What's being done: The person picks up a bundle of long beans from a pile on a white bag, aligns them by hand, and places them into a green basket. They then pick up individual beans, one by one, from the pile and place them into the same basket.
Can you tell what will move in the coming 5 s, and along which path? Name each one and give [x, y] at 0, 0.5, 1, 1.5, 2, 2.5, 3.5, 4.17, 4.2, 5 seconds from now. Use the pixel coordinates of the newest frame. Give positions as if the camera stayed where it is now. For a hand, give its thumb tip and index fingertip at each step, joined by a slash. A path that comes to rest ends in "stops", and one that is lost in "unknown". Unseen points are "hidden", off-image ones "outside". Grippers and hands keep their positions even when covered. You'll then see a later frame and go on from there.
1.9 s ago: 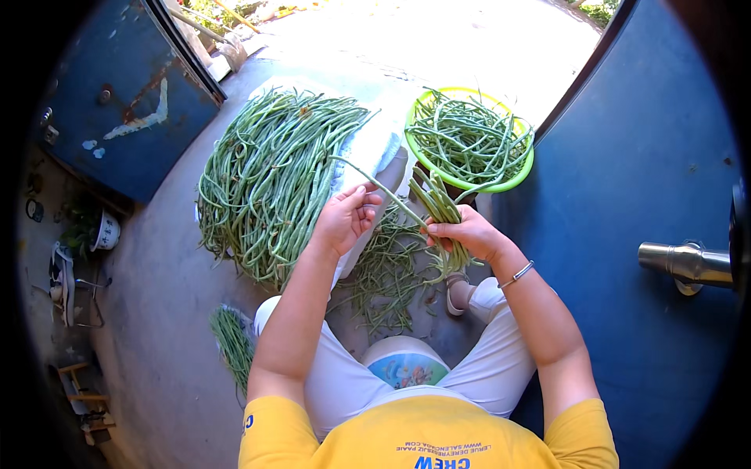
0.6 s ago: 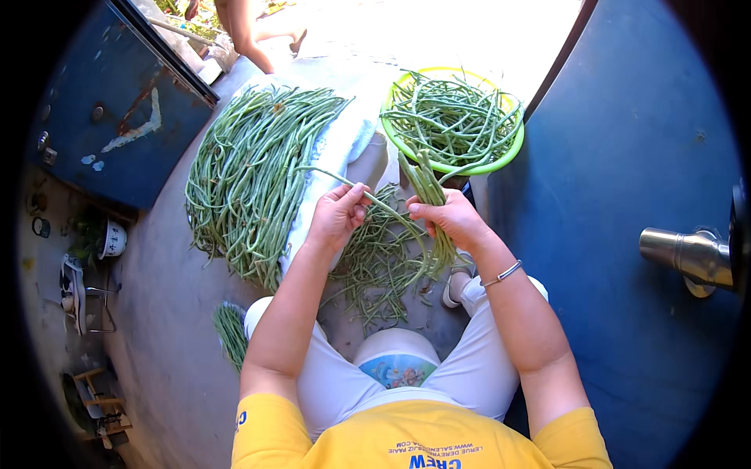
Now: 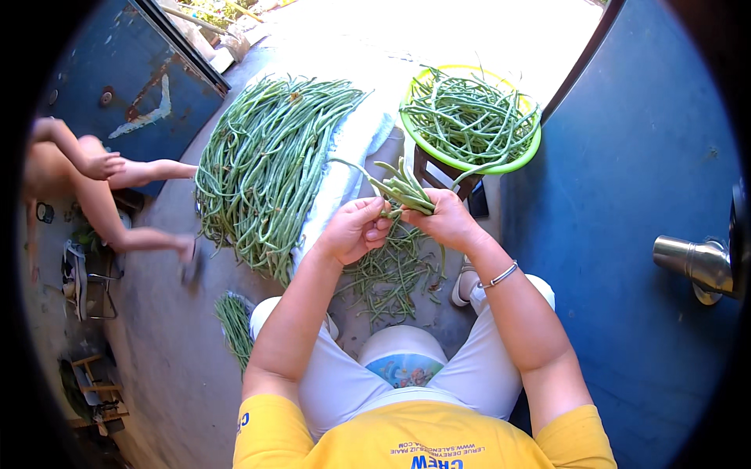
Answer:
bundle of long beans: [415, 199] [437, 189] [412, 200] [408, 183] [403, 153] [424, 132] [403, 168] [371, 169] [371, 169] [378, 170]
single long green bean: [378, 188] [413, 224] [384, 236] [363, 238] [362, 198] [369, 177] [340, 221] [331, 239] [331, 240] [340, 234]
left hand: [376, 195]/[382, 209] [290, 187]/[266, 169] [381, 208]/[396, 224] [372, 211]/[387, 225] [351, 227]/[362, 227] [316, 214]/[323, 221] [337, 220]/[341, 222] [323, 238]/[337, 244] [323, 238]/[337, 244] [329, 237]/[342, 251]
right hand: [405, 216]/[406, 209] [418, 181]/[420, 179] [393, 197]/[392, 197] [390, 175]/[393, 183] [389, 138]/[387, 141] [411, 121]/[411, 124] [387, 155]/[385, 163] [354, 165]/[350, 168] [354, 164]/[351, 167] [360, 162]/[364, 167]

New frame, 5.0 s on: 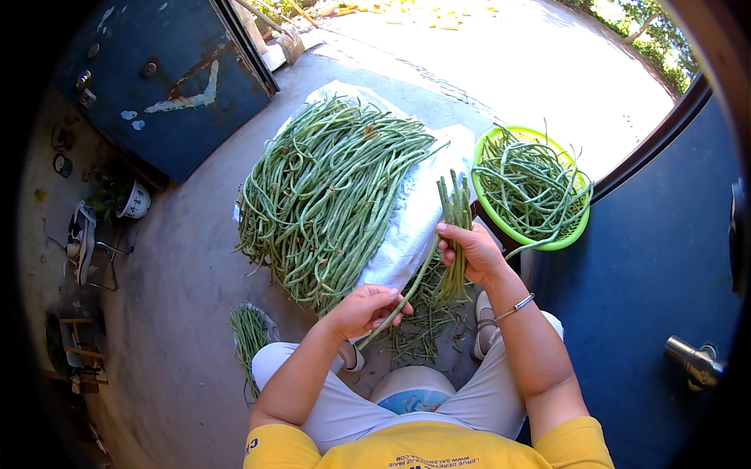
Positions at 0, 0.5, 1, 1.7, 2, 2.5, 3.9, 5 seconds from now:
bundle of long beans: [455, 237] [460, 236] [459, 234] [439, 247] [440, 249] [501, 229] [443, 240] [445, 241]
single long green bean: [408, 293] [405, 284] [334, 271] [397, 267] [400, 271] [399, 265] [386, 244] [392, 250]
left hand: [396, 293]/[406, 308] [398, 287]/[404, 292] [327, 239]/[339, 241] [378, 239]/[387, 245] [394, 246]/[400, 252] [360, 239]/[375, 232] [345, 240]/[357, 240] [358, 250]/[360, 237]
right hand: [441, 226]/[442, 231] [446, 224]/[446, 229] [452, 217]/[447, 221] [421, 251]/[416, 250] [421, 255]/[418, 253] [504, 199]/[497, 199] [425, 241]/[422, 239] [428, 251]/[426, 241]

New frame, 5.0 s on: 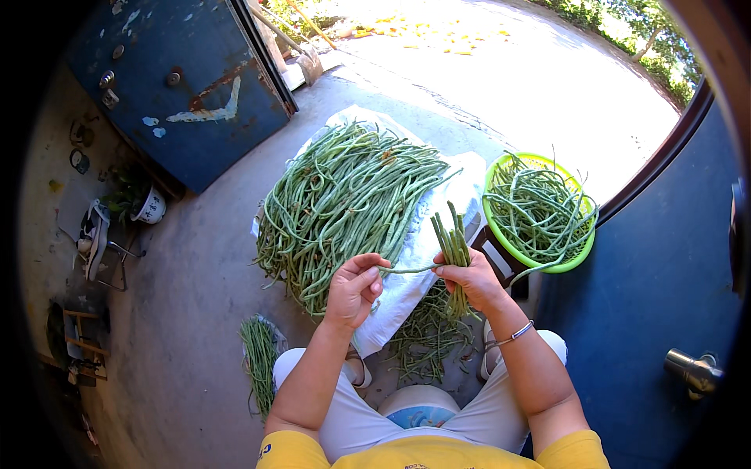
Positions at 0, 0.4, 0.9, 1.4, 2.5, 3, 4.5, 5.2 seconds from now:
bundle of long beans: [455, 263] [462, 264] [479, 252] [480, 253] [470, 250] [471, 251] [470, 254] [486, 246]
single long green bean: hidden hidden hidden hidden hidden hidden [441, 279] [405, 278]
left hand: [374, 268]/[376, 256] [388, 295]/[398, 289] [381, 259]/[378, 251] [379, 255]/[373, 248] [346, 212]/[345, 202] [355, 232]/[348, 229] [380, 348]/[384, 345] [359, 300]/[376, 304]
right hand: [440, 271]/[438, 262] [450, 279]/[441, 274] [463, 249]/[462, 247] [464, 246]/[464, 249] [454, 249]/[457, 254] [455, 252]/[457, 255] [466, 236]/[454, 232] [487, 218]/[482, 222]

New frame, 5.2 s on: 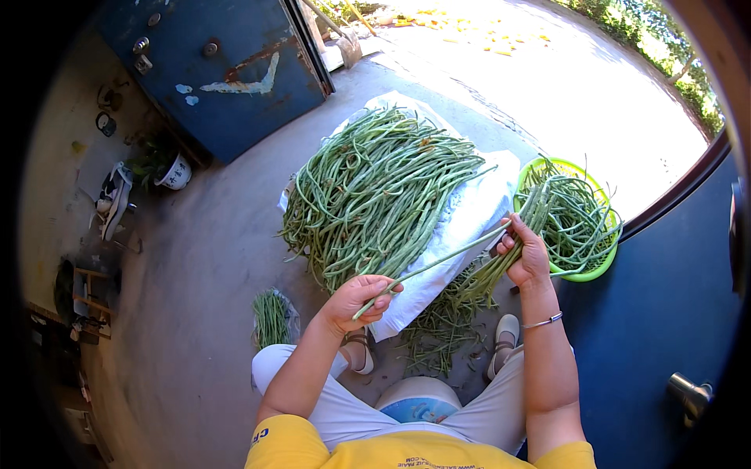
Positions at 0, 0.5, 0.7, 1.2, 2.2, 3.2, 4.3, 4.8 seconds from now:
bundle of long beans: [514, 244] [534, 243] [533, 242] [535, 245] [517, 238] [513, 240] [485, 253] [503, 244]
single long green bean: [432, 265] [457, 255] [456, 255] [459, 251] hidden hidden hidden hidden
single long green bean: hidden hidden hidden hidden hidden hidden [464, 278] [450, 271]
left hand: [384, 282]/[400, 288] [379, 288]/[391, 277] [380, 289]/[388, 279] [374, 278]/[372, 292] [346, 205]/[345, 203] [336, 183]/[326, 179] [449, 339]/[438, 333] [420, 323]/[415, 321]
right hand: [518, 216]/[513, 219] [543, 213]/[537, 215] [541, 214]/[535, 216] [551, 215]/[547, 218] [521, 212]/[516, 218] [509, 220]/[506, 227] [476, 243]/[468, 246] [508, 219]/[496, 209]

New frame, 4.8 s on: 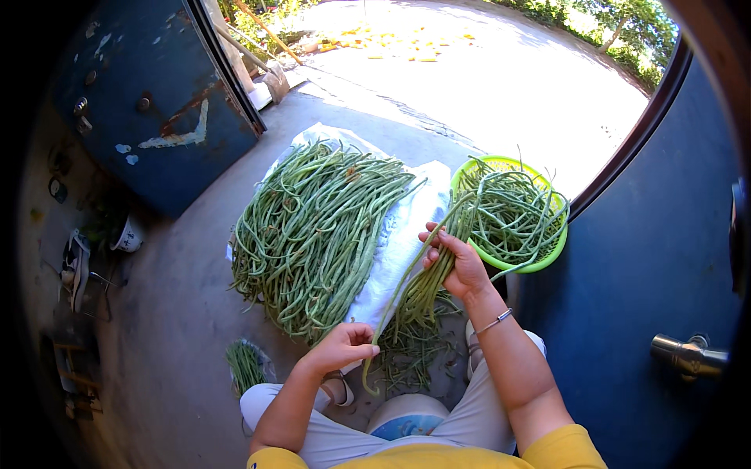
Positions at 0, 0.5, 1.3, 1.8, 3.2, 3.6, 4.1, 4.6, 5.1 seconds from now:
bundle of long beans: [444, 258] [447, 255] [430, 266] [421, 267] [409, 296] [417, 293] [413, 291] [413, 282] [404, 298]
single long green bean: [395, 295] [391, 302] [396, 307] [394, 298] [366, 293] [374, 301] [376, 315] [371, 298] [370, 295]
left hand: [378, 350]/[373, 349] [356, 345]/[355, 341] [381, 348]/[389, 335] [393, 314]/[396, 314] [347, 280]/[347, 287] [351, 284]/[356, 293] [362, 301]/[369, 309] [358, 299]/[359, 305] [351, 289]/[359, 288]
right hand: [443, 233]/[430, 225] [444, 233]/[434, 231] [421, 247]/[418, 248] [405, 258]/[408, 257] [398, 311]/[393, 306] [408, 316]/[400, 313] [405, 317]/[398, 311] [401, 309]/[396, 298] [395, 316]/[388, 316]

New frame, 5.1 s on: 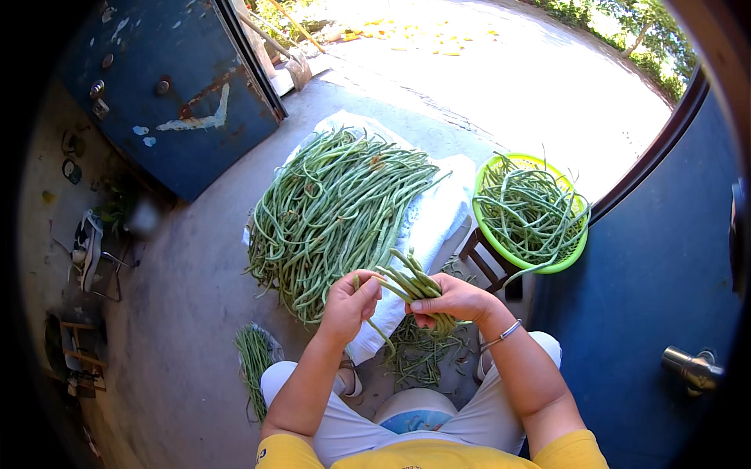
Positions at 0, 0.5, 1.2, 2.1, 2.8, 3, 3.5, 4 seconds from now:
bundle of long beans: [425, 291] [439, 275] [413, 297] [425, 289] [444, 280] [450, 280] [431, 294] [427, 284]
single long green bean: [390, 286] [379, 319] [377, 306] [394, 293] [416, 287] [421, 286] [405, 298] [403, 291]
left hand: [372, 279]/[379, 279] [341, 260]/[363, 255] [321, 253]/[366, 251] [352, 267]/[364, 267] [354, 301]/[352, 314] [388, 333]/[384, 330] [365, 275]/[373, 280] [373, 278]/[380, 287]
right hand: [415, 308]/[407, 308] [426, 271]/[422, 275] [398, 302]/[394, 304] [409, 300]/[407, 298] [430, 294]/[427, 293] [436, 293]/[431, 292] [420, 311]/[416, 305] [412, 299]/[409, 293]

